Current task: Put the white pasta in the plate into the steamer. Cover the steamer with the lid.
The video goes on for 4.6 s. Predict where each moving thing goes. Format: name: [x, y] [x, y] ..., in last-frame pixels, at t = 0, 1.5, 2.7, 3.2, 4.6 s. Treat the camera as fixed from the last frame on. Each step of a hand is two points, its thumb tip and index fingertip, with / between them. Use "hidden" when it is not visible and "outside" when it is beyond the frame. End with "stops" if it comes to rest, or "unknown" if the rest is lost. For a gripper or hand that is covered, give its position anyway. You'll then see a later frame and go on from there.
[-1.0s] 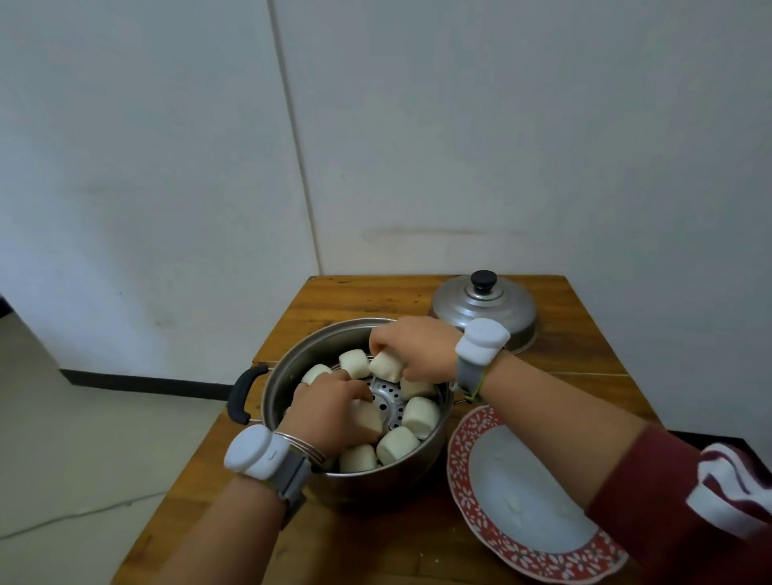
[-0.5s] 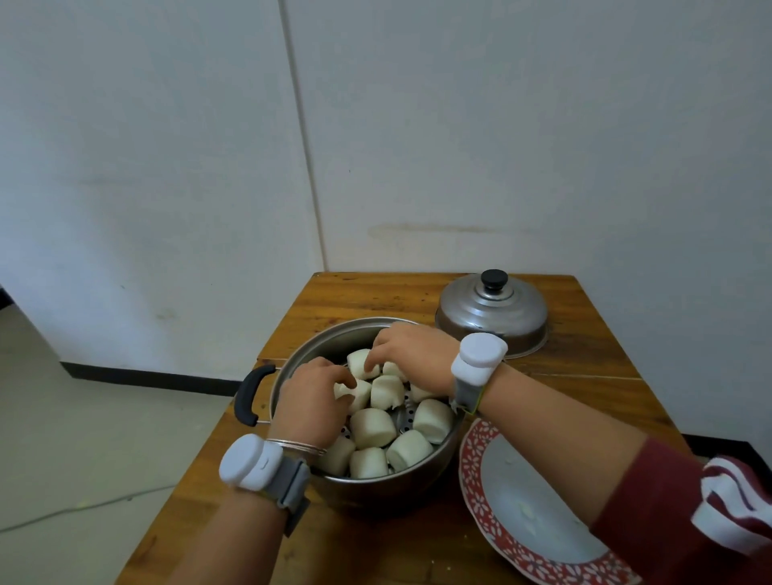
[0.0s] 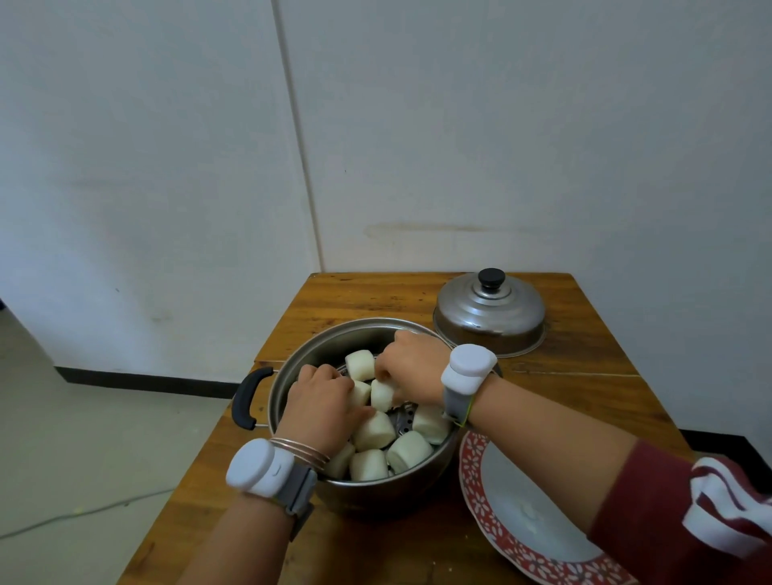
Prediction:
domed steel lid with black knob: [490, 311] [487, 315] [483, 269] [382, 324] [363, 389]
left hand: [376, 400]/[357, 382] [390, 337]/[370, 313] [416, 293]/[406, 290] [295, 267]/[300, 266] [285, 342]/[286, 325]
right hand: [394, 386]/[390, 374] [435, 287]/[424, 276] [487, 226]/[498, 216] [375, 272]/[380, 246] [321, 332]/[322, 309]

